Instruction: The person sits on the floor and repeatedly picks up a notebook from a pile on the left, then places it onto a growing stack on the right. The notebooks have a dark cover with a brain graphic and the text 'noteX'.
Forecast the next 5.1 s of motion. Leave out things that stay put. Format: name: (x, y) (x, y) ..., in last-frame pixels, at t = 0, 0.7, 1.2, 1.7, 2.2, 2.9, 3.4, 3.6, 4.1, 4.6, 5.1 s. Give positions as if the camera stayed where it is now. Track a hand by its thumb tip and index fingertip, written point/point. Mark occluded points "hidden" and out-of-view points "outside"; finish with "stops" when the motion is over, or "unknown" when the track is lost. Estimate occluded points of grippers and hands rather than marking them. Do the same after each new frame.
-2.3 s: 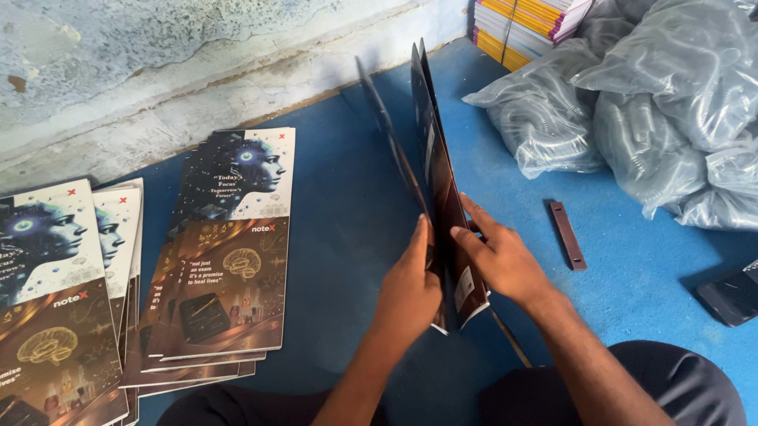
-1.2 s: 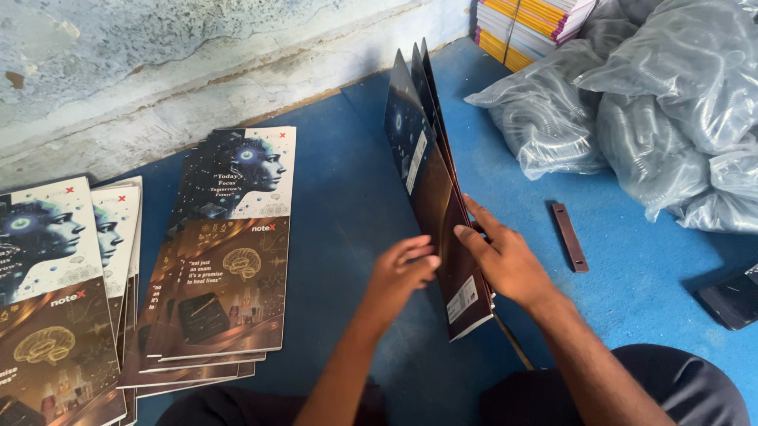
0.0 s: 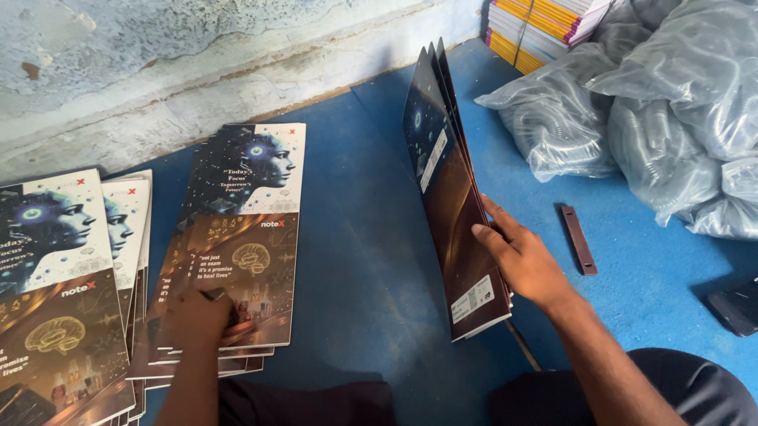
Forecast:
dark noteX notebook: (243, 231) (269, 223) (280, 213) (362, 203) (418, 203) (452, 195) (456, 197) (454, 194) (452, 198) (447, 199) (444, 198)
left hand: (229, 298)/(194, 292) (245, 298)/(215, 280) (267, 282)/(243, 245) (348, 269)/(321, 215) (414, 266)/(398, 210) (483, 269)/(453, 213) (455, 267)/(450, 238) (404, 261)/(403, 248) (258, 268)/(253, 258) (215, 302)/(182, 267) (223, 313)/(172, 304)

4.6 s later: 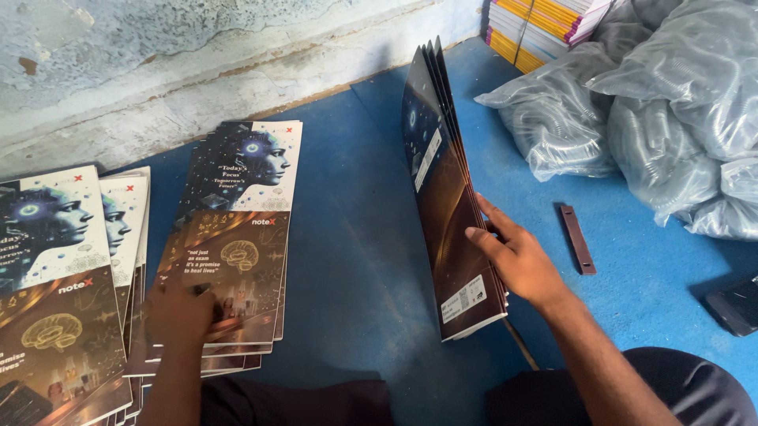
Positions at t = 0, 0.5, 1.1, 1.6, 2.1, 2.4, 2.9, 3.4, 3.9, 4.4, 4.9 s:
dark noteX notebook: (232, 227) (235, 227) (250, 223) (262, 209) (335, 195) (393, 192) (424, 196) (445, 192) stops
left hand: (211, 298)/(179, 263) (220, 310)/(168, 301) (224, 296)/(193, 283) (231, 277)/(213, 239) (310, 259)/(288, 216) (364, 258)/(344, 212) (423, 265)/(407, 216) (469, 286)/(452, 214) (424, 259)/(420, 243) (311, 257)/(304, 265) (210, 290)/(190, 264)

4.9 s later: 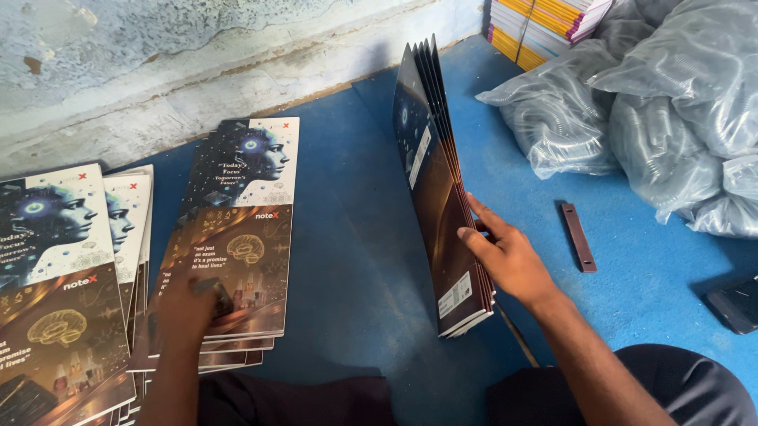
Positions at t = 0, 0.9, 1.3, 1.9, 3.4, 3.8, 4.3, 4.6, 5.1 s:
dark noteX notebook: (238, 221) (255, 221) (260, 217) (290, 210) (439, 194) stops
left hand: (212, 289)/(193, 262) (230, 310)/(208, 299) (226, 291)/(213, 269) (269, 295)/(248, 258) (457, 294)/(442, 226) (471, 310)/(453, 239) (356, 263)/(351, 249) (278, 262)/(268, 248) (223, 299)/(188, 265)

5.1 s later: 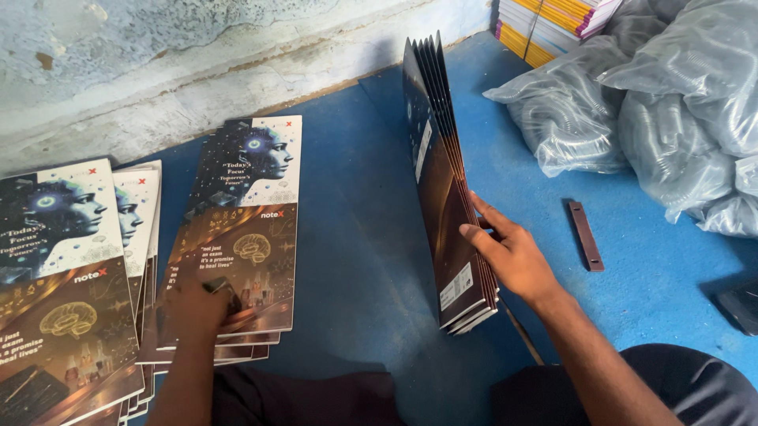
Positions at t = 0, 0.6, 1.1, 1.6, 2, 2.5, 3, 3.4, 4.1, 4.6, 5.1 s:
dark noteX notebook: (243, 220) (249, 221) (263, 214) (277, 201) (332, 195) (402, 197) (431, 192) (447, 188) (438, 192) (433, 193) (427, 192)
left hand: (225, 295)/(192, 261) (235, 305)/(189, 293) (236, 286)/(213, 272) (251, 283)/(236, 252) (311, 268)/(300, 232) (379, 267)/(374, 223) (420, 263)/(418, 218) (466, 282)/(451, 219) (431, 275)/(420, 248) (279, 255)/(270, 246) (207, 293)/(182, 277)

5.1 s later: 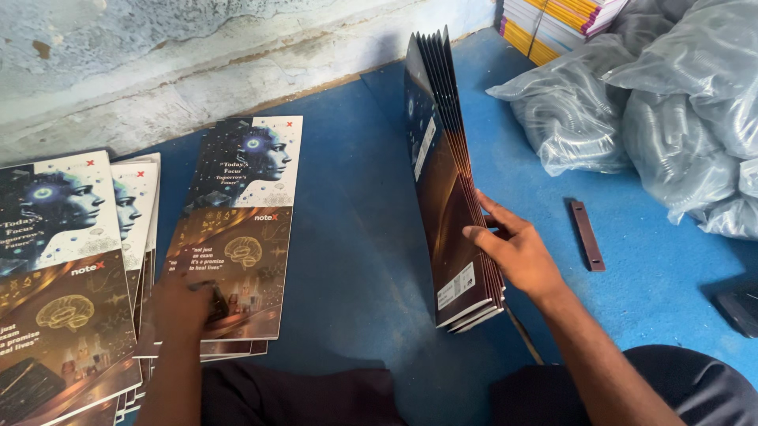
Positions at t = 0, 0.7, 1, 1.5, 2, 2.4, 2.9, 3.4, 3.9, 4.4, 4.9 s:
dark noteX notebook: (236, 222) (251, 222) (256, 217) (260, 214) hidden (493, 194) (481, 185) (473, 185) (457, 189) (446, 191) (434, 192)
left hand: (209, 286)/(184, 269) (219, 304)/(196, 295) (226, 296)/(199, 279) (236, 293)/(215, 254) (309, 272)/(288, 224) (365, 260)/(350, 207) (428, 257)/(415, 207) (460, 242)/(458, 207) (427, 247)/(427, 226) (289, 251)/(296, 226) (217, 272)/(223, 254)

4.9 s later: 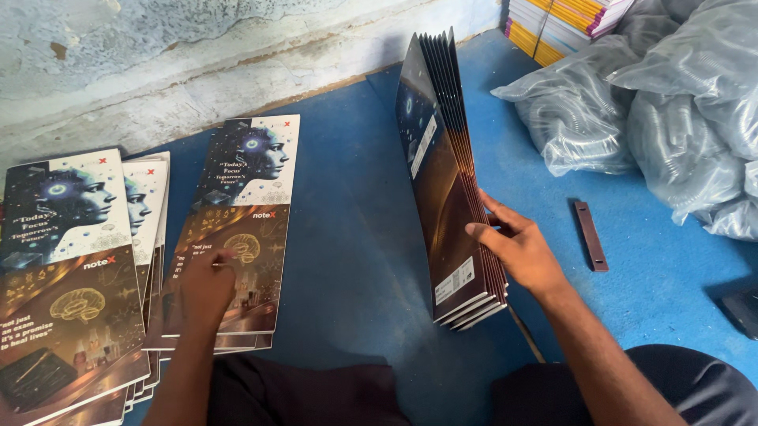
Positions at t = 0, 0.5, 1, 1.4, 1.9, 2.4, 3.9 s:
dark noteX notebook: (236, 221) (238, 221) (247, 217) (262, 211) (264, 203) (326, 195) (439, 184)
left hand: (225, 266)/(231, 249) (208, 299)/(174, 282) (228, 305)/(183, 301) (238, 287)/(221, 287) (243, 283)/(222, 248) (307, 280)/(281, 241) (476, 256)/(448, 219)

